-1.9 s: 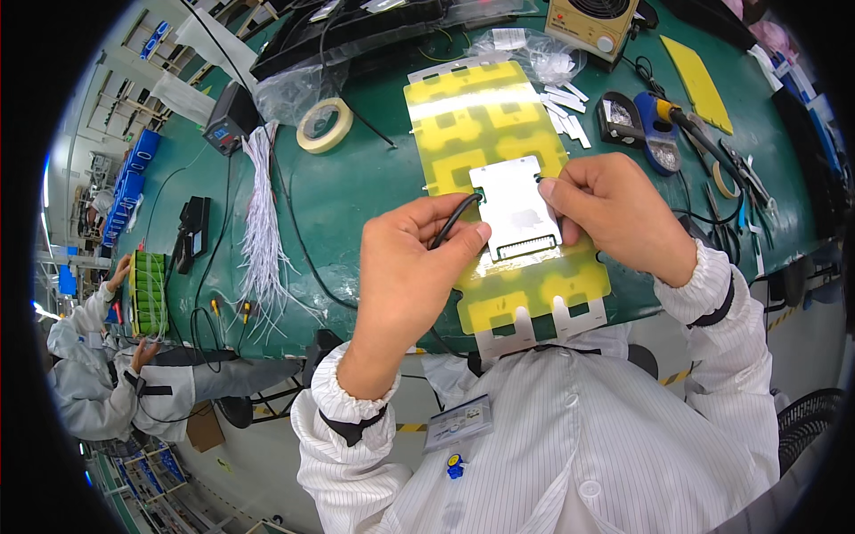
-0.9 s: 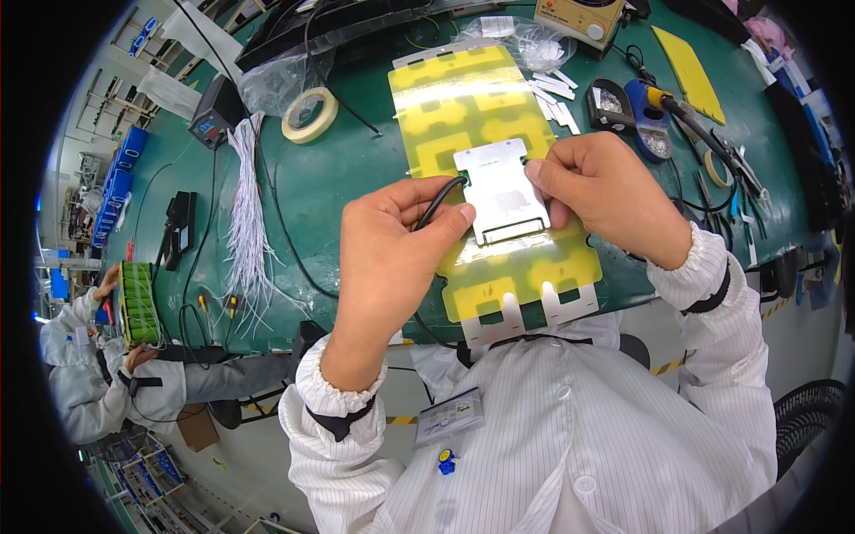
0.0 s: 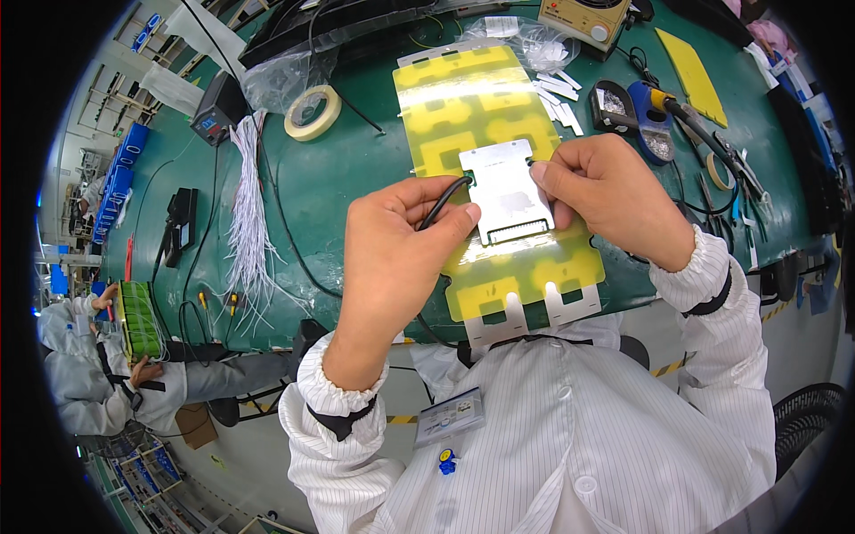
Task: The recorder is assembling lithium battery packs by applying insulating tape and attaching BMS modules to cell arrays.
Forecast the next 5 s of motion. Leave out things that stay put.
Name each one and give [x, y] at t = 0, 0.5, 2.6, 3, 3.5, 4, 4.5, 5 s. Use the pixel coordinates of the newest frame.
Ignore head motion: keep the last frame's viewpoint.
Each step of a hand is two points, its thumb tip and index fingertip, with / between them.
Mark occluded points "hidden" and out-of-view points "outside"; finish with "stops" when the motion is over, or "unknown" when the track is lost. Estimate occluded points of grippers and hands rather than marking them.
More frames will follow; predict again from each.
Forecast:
silver BMS module with black cables: [506, 194] [507, 193] [507, 199] [504, 194] [506, 201] [501, 204] [497, 199] [525, 206]
right hand: [537, 172]/[558, 205] [544, 175]/[557, 207] [542, 179]/[559, 211] [534, 174]/[555, 204] [525, 188]/[566, 214] [523, 201]/[564, 208] [519, 165]/[555, 210] [596, 178]/[567, 178]

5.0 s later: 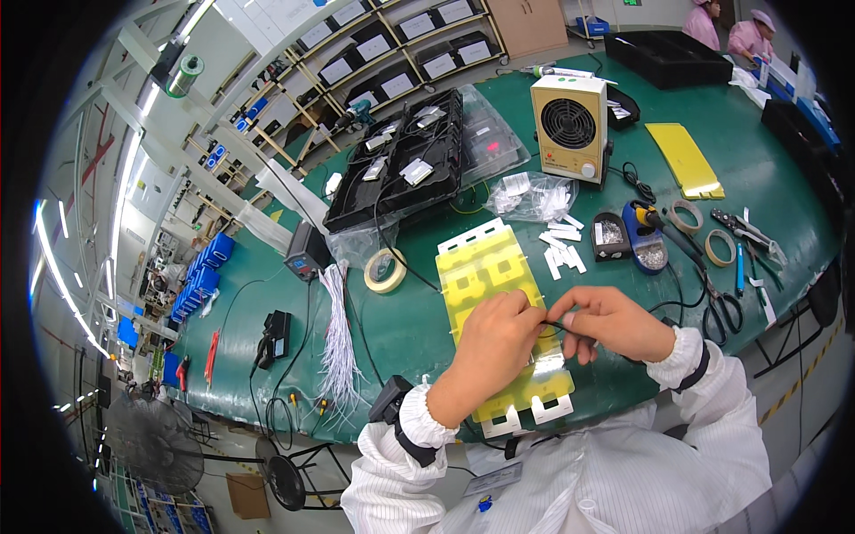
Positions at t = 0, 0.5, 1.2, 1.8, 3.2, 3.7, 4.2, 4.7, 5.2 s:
left hand: [538, 329]/[545, 310] [514, 338]/[516, 326] [535, 393]/[545, 377] [509, 386]/[519, 375] [519, 328]/[520, 323] [515, 335]/[517, 328] [512, 339]/[517, 331] [515, 322]/[518, 318] [511, 311]/[514, 306]
right hand: [569, 320]/[553, 322] [570, 347]/[560, 336] [559, 384]/[544, 363] [562, 379]/[551, 365] [567, 355]/[555, 337] [565, 354]/[547, 334] [557, 347]/[546, 333] [551, 349]/[540, 336] [544, 341]/[539, 326]

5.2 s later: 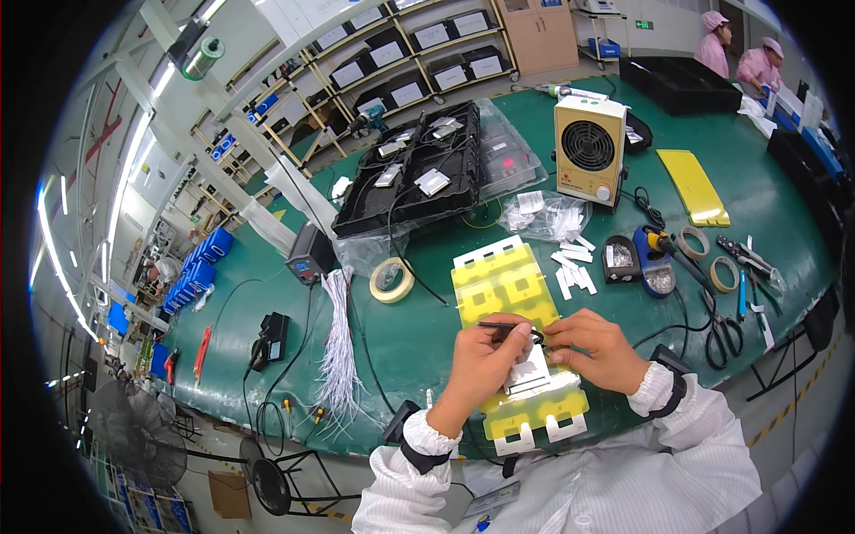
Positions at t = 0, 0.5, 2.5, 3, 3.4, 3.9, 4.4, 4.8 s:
left hand: [526, 328]/[527, 324] [523, 324]/[525, 324] [523, 324]/[528, 325] [523, 325]/[527, 324] [522, 325]/[526, 324] [528, 334]/[527, 326] [475, 378]/[470, 372] [469, 372]/[467, 368]
right hand: [555, 360]/[551, 344] [555, 360]/[550, 345] [548, 346]/[548, 339] [549, 346]/[547, 339] [547, 343]/[546, 337] [546, 347]/[546, 335] [555, 355]/[552, 338] [562, 338]/[560, 337]

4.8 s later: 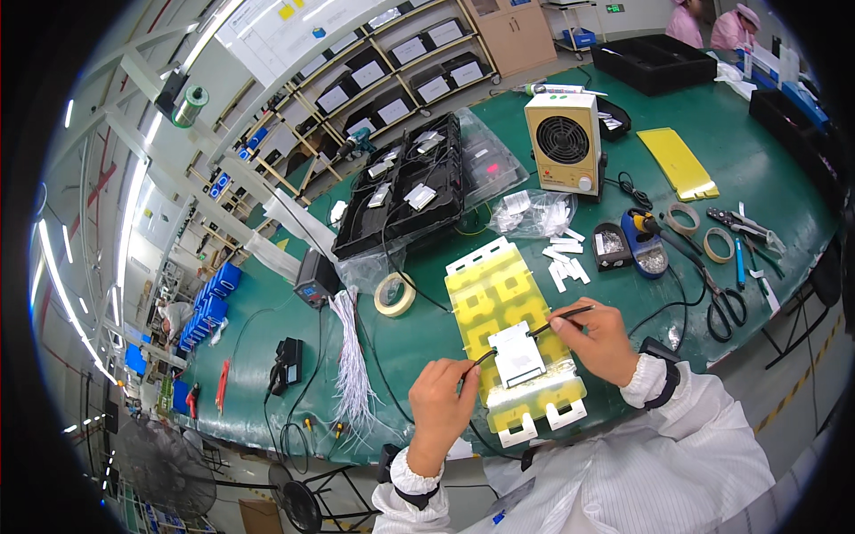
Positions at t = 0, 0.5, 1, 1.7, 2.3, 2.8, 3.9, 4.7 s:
thin beige tape roll: [717, 244] [717, 244] [717, 244] [717, 244] [717, 244] [726, 239] [530, 408] [538, 410]
left hand: [473, 371]/[470, 368] [471, 377]/[465, 368] [452, 350]/[448, 335] [437, 380]/[445, 367] [558, 504]/[577, 473] outside [552, 440]/[551, 429] [552, 435]/[555, 434]
right hand: [557, 329]/[555, 329] [572, 332]/[567, 325] [584, 338]/[575, 326] [557, 352]/[547, 326] [665, 356]/[660, 343] [730, 252]/[729, 244] [559, 447]/[561, 427] [569, 439]/[558, 433]

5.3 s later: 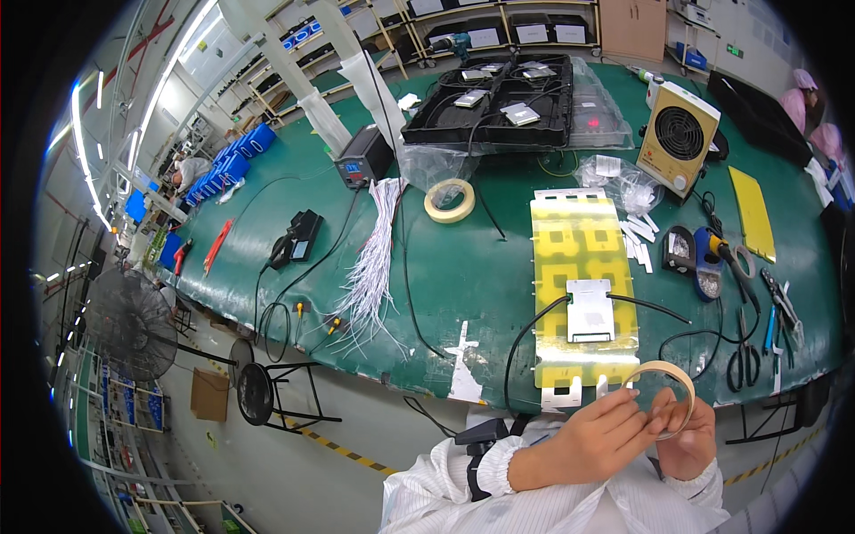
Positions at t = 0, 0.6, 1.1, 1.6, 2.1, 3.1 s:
thin beige tape roll: [659, 399] [634, 384] [605, 371] [613, 388] [602, 370] [565, 353]
left hand: [642, 436]/[650, 422] [624, 424]/[640, 405] [615, 408]/[621, 390] [613, 429]/[628, 412] [606, 408]/[614, 391] [575, 388]/[586, 368]
right hand: [674, 431]/[672, 430] [661, 417]/[662, 388] [639, 395]/[648, 376] [651, 386]/[662, 378] [645, 417]/[662, 405] [647, 414]/[648, 410]

